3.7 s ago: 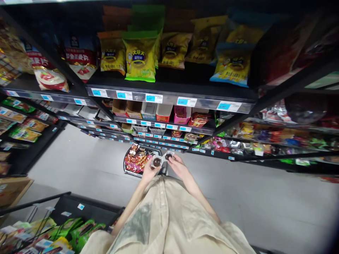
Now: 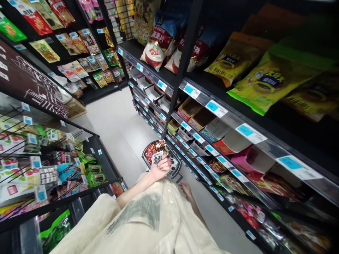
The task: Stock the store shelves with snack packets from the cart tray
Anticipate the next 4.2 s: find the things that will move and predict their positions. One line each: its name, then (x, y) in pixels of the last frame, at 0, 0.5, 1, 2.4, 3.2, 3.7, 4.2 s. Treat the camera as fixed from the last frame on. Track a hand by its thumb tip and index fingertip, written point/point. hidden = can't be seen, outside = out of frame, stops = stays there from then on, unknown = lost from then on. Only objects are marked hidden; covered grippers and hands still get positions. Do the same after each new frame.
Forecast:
clear packet with dark round snack: (158, 158) (168, 160) (167, 161) (183, 156) (173, 172) hidden hidden
left hand: (164, 157)/(161, 159) (166, 152)/(168, 156) (170, 160)/(169, 156) (164, 161)/(169, 162) (159, 170)/(160, 171) (153, 173)/(153, 172) unknown

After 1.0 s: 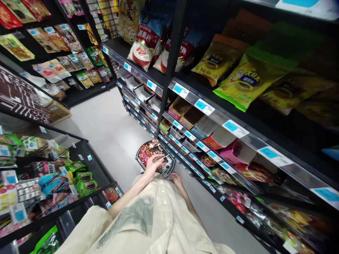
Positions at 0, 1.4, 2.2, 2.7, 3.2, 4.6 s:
clear packet with dark round snack: (160, 161) (176, 154) (168, 171) hidden hidden hidden
left hand: (164, 160)/(163, 156) (158, 162)/(163, 162) (153, 171)/(155, 171) (148, 174)/(148, 174) unknown
right hand: (171, 168)/(170, 169) (179, 158)/(179, 158) (170, 158)/(170, 158) unknown

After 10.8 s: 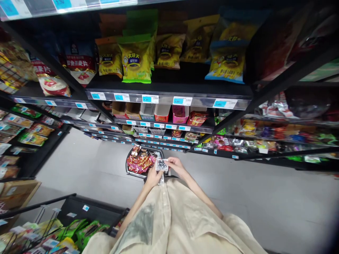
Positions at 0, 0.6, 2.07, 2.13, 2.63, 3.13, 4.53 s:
clear packet with dark round snack: (162, 165) (165, 164) (154, 147) (151, 142) (141, 131) hidden hidden
clear packet with dark round snack: hidden (156, 172) (136, 177) (132, 180) (121, 192) (116, 187) (124, 174)
left hand: (163, 169)/(161, 161) (157, 163)/(158, 172) (129, 168)/(137, 170) (125, 170)/(133, 172) (114, 187)/(120, 186) (111, 181)/(117, 181) (123, 175)/(124, 169)
right hand: (164, 162)/(166, 165) (166, 157)/(165, 157) (154, 148)/(157, 146) (151, 143)/(154, 141) (143, 129)/(147, 129) (142, 129)/(145, 130) (126, 172)/(130, 172)

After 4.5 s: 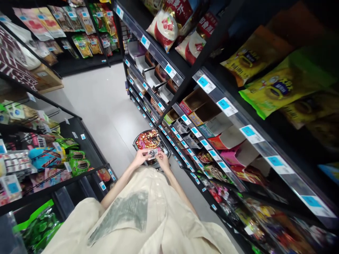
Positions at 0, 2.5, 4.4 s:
clear packet with dark round snack: (152, 154) (182, 146) hidden
right hand: (155, 155)/(157, 156) (178, 147)/(178, 150) (157, 149)/(166, 144)

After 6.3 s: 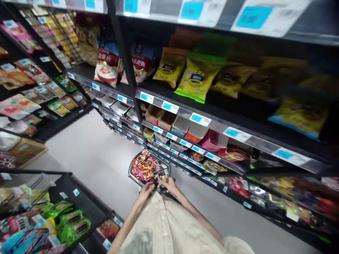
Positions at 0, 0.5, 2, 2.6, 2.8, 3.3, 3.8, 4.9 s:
black and tan snack packet: (154, 182) (158, 181) (140, 176) (137, 173) (138, 173) (138, 169) (138, 170) (133, 168)
black and tan snack packet: (163, 177) (179, 182) (151, 176) (148, 176) (147, 174) (144, 171) (144, 171) (172, 162)
left hand: (153, 185)/(155, 183) (161, 185)/(158, 179) (135, 174)/(137, 167) (138, 179)/(140, 176) (138, 178)/(141, 179) (141, 178)/(142, 173) (139, 171)/(140, 177) (134, 172)/(136, 175)
right hand: (160, 181)/(162, 182) (175, 185)/(173, 185) (141, 178)/(146, 177) (147, 175)/(149, 174) (143, 175)/(149, 176) (139, 176)/(148, 170) (142, 172)/(147, 171) (173, 161)/(176, 167)

